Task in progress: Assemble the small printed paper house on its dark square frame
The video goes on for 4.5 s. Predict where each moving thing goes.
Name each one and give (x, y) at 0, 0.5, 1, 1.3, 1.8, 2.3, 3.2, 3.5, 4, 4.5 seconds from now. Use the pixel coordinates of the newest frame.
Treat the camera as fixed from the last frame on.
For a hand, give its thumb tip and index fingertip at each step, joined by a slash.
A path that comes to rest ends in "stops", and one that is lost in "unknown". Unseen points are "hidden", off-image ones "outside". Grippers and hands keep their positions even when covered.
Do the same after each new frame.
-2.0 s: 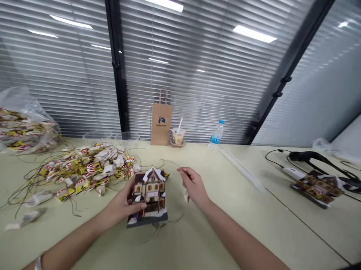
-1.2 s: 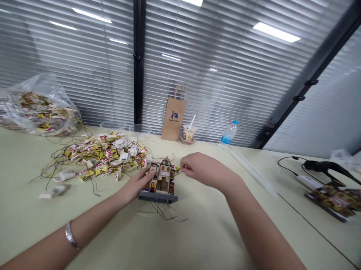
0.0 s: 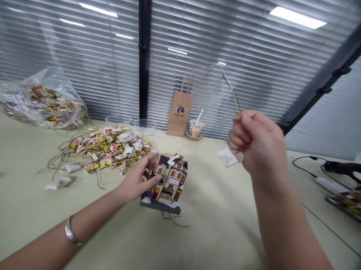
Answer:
printed paper house on dark square frame: (166, 184) (148, 163) (151, 162) (160, 171) (159, 175) (169, 185) (163, 181) (166, 180) (166, 178) (170, 179)
striped-awning shopfront piece with white back and wires: (230, 155) (223, 169) (207, 167) hidden hidden hidden (188, 190) (189, 189) (192, 188) (188, 171)
left hand: (160, 174)/(158, 155) (140, 153)/(150, 153) (141, 153)/(143, 149) (149, 159)/(146, 150) (152, 161)/(150, 156) (162, 196)/(151, 212) (165, 188)/(165, 197) (155, 183)/(161, 187) (148, 180)/(151, 186) (148, 191)/(162, 187)
right hand: (236, 117)/(237, 122) (202, 137)/(203, 141) (193, 142)/(185, 140) (194, 155)/(190, 161) (163, 179)/(166, 186) (169, 184)/(168, 189) (169, 177)/(165, 177) (181, 181)/(171, 171) (198, 192)/(180, 189) (185, 170)/(183, 165)

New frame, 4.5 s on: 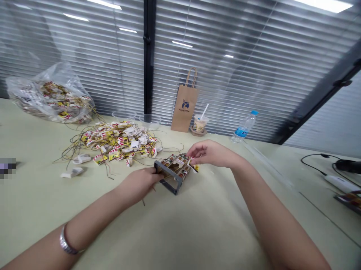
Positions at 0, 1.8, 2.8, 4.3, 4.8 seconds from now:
printed paper house on dark square frame: (174, 172) (167, 173) (180, 184) (178, 173) (176, 170)
striped-awning shopfront piece with white back and wires: (192, 164) (173, 165) (178, 196) (178, 184) (181, 178)
left hand: (153, 182)/(167, 178) (170, 167)/(165, 165) (171, 197)/(176, 150) (180, 192)/(171, 153) (175, 177)/(168, 151)
right hand: (190, 162)/(188, 158) (166, 166)/(168, 150) (186, 184)/(201, 153) (173, 189)/(185, 161) (183, 179)/(199, 154)

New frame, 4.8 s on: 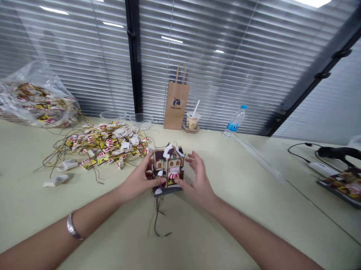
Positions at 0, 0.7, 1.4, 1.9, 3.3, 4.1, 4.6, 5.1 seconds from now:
printed paper house on dark square frame: (168, 170) (168, 173) (168, 172) (169, 171) (167, 170) (166, 170) (169, 173) (172, 178)
striped-awning shopfront piece with white back and wires: (174, 178) (177, 178) (174, 186) (175, 186) (175, 183) (170, 186) (170, 189) (171, 193)
left hand: (167, 177)/(160, 151) (171, 177)/(160, 156) (166, 182)/(156, 150) (166, 183)/(159, 152) (165, 181)/(161, 152) (169, 185)/(155, 149) (168, 183)/(157, 150) (174, 199)/(162, 153)
right hand: (176, 179)/(190, 153) (179, 176)/(177, 176) (177, 182)/(173, 183) (177, 183)/(175, 184) (181, 183)/(175, 181) (175, 190)/(171, 184) (172, 195)/(178, 152) (169, 200)/(183, 154)

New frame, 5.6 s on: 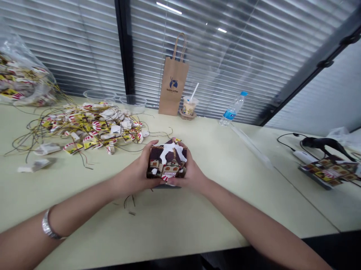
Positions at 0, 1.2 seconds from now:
printed paper house on dark square frame: (167, 164) (169, 154)
striped-awning shopfront piece with white back and wires: (167, 179) (173, 148)
left hand: (165, 180)/(158, 141) (155, 150)/(162, 152)
right hand: (167, 185)/(177, 141) (187, 149)/(175, 147)

